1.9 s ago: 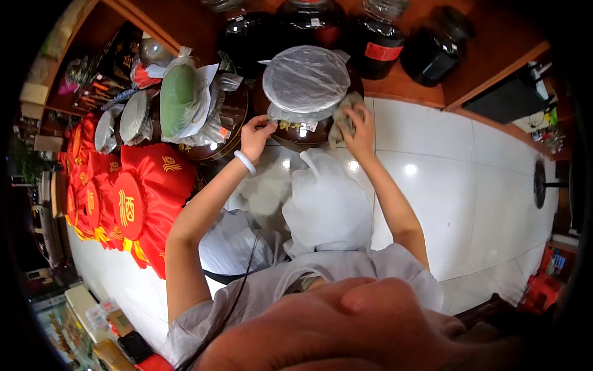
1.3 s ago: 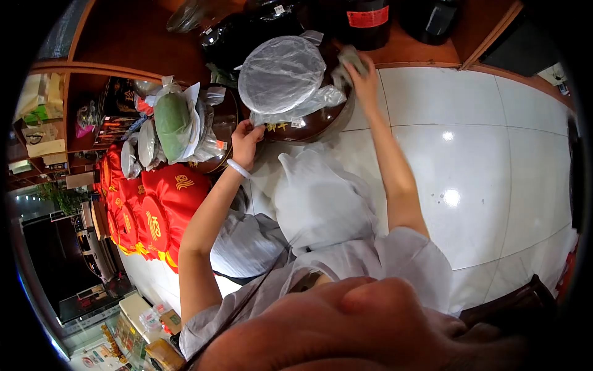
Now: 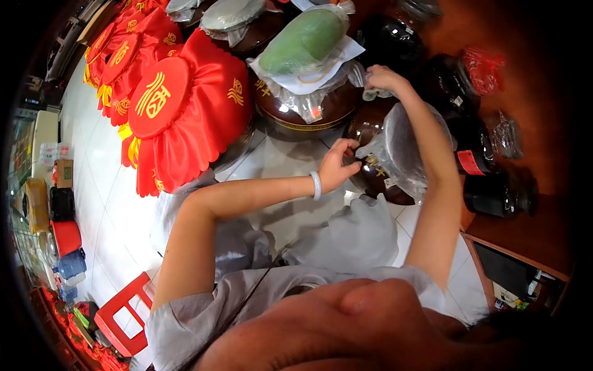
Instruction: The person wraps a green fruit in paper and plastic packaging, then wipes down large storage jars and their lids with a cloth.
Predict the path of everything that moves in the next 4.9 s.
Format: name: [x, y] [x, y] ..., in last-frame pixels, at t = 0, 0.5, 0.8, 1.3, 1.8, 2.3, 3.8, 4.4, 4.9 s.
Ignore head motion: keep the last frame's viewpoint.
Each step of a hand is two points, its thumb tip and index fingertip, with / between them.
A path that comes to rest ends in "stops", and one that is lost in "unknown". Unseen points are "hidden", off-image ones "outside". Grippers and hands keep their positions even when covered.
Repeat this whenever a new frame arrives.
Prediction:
gray-green cleaning cloth: [373, 90] [354, 131] [344, 135] [341, 138] [338, 141] [413, 212] [401, 92] [434, 225] [418, 136]
left hand: [357, 164]/[357, 146] [308, 190]/[314, 185] [306, 195]/[313, 193] [286, 181]/[294, 180] [284, 182]/[290, 179] [303, 167]/[308, 165] [370, 129]/[352, 112] [370, 133]/[354, 115] [376, 100]/[372, 85]
right hand: [367, 86]/[367, 68] [335, 157]/[332, 149] [327, 153]/[328, 147] [337, 186]/[336, 181] [344, 183]/[340, 178] [395, 211]/[408, 208] [415, 92]/[412, 93] [460, 219]/[463, 214] [416, 144]/[433, 130]

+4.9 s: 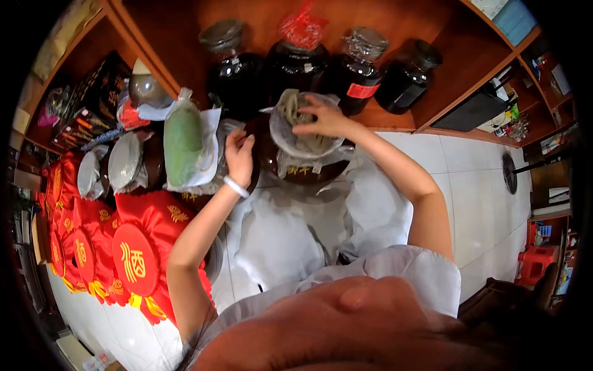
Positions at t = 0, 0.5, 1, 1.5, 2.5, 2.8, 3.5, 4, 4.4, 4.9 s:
left hand: [250, 137]/[241, 129] [363, 64]/[344, 50] [377, 58]/[363, 36] [381, 59]/[364, 39] [370, 60]/[351, 39] [307, 68]/[301, 66] [302, 73]/[269, 56] [302, 71]/[272, 53] [305, 67]/[272, 53] [300, 68]/[265, 53]
right hand: [299, 133]/[303, 110] [394, 68]/[402, 52] [381, 55]/[382, 31] [387, 56]/[385, 32] [392, 58]/[404, 47] [360, 105]/[359, 94] [307, 51]/[311, 26] [311, 52]/[319, 28] [311, 48]/[313, 27] [309, 48]/[313, 26]

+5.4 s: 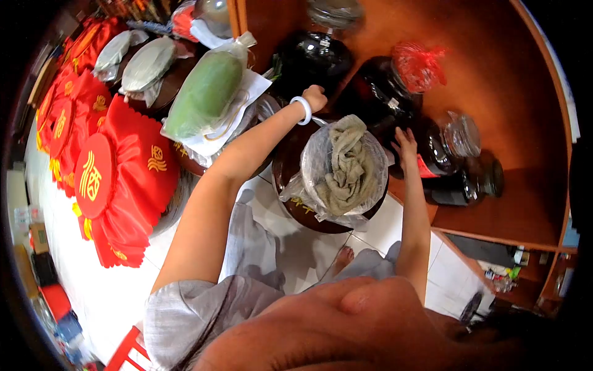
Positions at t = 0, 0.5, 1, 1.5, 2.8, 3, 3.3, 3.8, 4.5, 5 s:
left hand: [325, 99]/[321, 89] [373, 53]/[362, 49] [383, 63]/[366, 56] [381, 64]/[357, 57] [482, 156]/[476, 136] [476, 152]/[471, 113] [472, 148]/[467, 112] [475, 144]/[467, 108] [463, 151]/[464, 132] [457, 172]/[459, 162]
right hand: [397, 129]/[408, 128] [389, 116]/[406, 120] [387, 117]/[411, 125] [387, 116]/[411, 123] [433, 172]/[450, 175] [430, 172]/[449, 174] [432, 173]/[450, 173] [433, 171]/[450, 169] [423, 207]/[422, 208] [431, 209]/[431, 207]

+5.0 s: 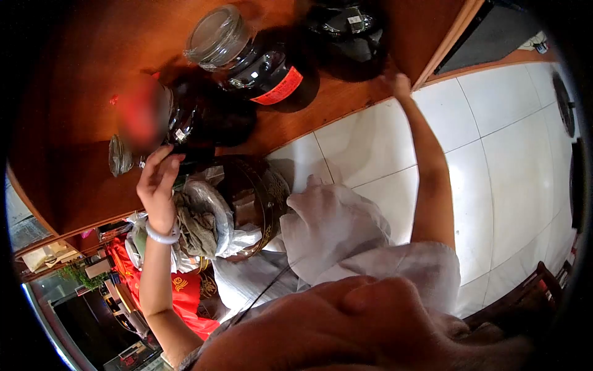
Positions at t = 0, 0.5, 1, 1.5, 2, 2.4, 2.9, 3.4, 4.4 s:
gray-green cleaning cloth: [195, 228] [195, 228] [195, 228] [195, 228] [195, 228] [195, 228] [197, 217] [305, 155] [395, 99]
left hand: [174, 164]/[170, 149] [183, 169]/[183, 160] [179, 180]/[180, 170] [181, 183]/[183, 174] [165, 198]/[166, 190] [169, 227]/[158, 215] [200, 240]/[171, 216] [255, 199]/[229, 168] [241, 211]/[238, 191]
right hand: [380, 78]/[380, 75] [326, 114]/[332, 99] [297, 148]/[303, 151] [305, 121]/[305, 112] [393, 89]/[395, 83] [310, 167]/[304, 161] [211, 222]/[188, 196] [300, 159]/[297, 149] [386, 91]/[392, 88]

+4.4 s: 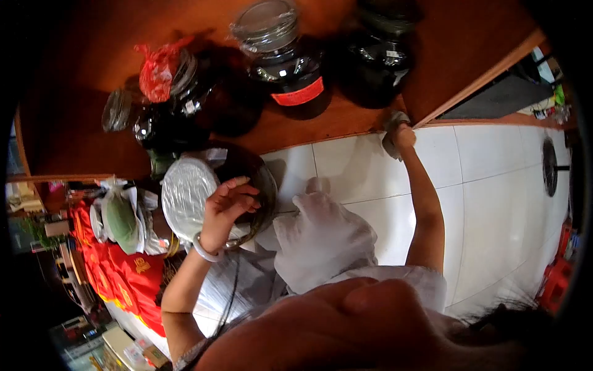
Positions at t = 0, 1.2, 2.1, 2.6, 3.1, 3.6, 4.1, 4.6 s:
gray-green cleaning cloth: [395, 134] [303, 146] [184, 165] [193, 161] [222, 174] [174, 156] [197, 143] [175, 204]
left hand: [247, 198]/[248, 178] [185, 255]/[186, 245] [201, 279]/[200, 268] [167, 232]/[145, 204] [171, 206]/[163, 181] [147, 261]/[146, 250] [144, 273]/[143, 263] [144, 283]/[143, 276]
right hand: [390, 125]/[395, 124] [295, 146]/[298, 144] [184, 180]/[176, 178] [159, 152]/[170, 153] [212, 145]/[229, 129] [162, 175]/[153, 159] [175, 160]/[176, 137] [167, 214]/[164, 209]

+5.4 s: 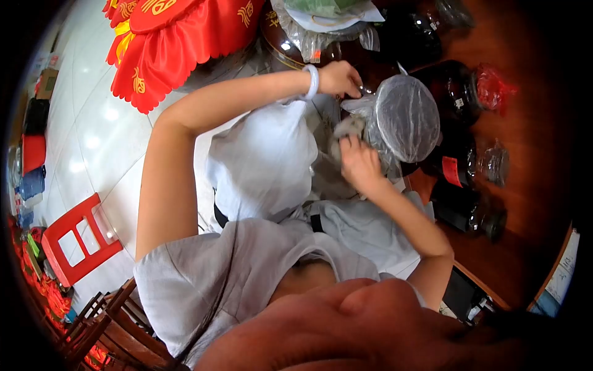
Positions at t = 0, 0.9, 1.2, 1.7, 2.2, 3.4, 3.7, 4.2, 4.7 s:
gray-green cleaning cloth: [347, 134] [351, 98] [359, 150] [397, 187] [407, 184] [438, 125] [421, 76] [417, 168] [384, 191]
left hand: [360, 97]/[357, 89] [360, 78]/[368, 69] [362, 81]/[365, 69] [361, 84]/[364, 73] [421, 129]/[430, 122] [426, 141]/[434, 130] [421, 108]/[427, 97] [400, 78]/[398, 65] [382, 63]/[382, 51]
right hand: [351, 160]/[349, 146] [361, 117]/[367, 100] [369, 166]/[367, 150] [404, 193]/[403, 182] [403, 195]/[407, 187] [441, 126]/[436, 117] [423, 77]/[423, 72] [425, 163]/[418, 159] [372, 187]/[373, 189]

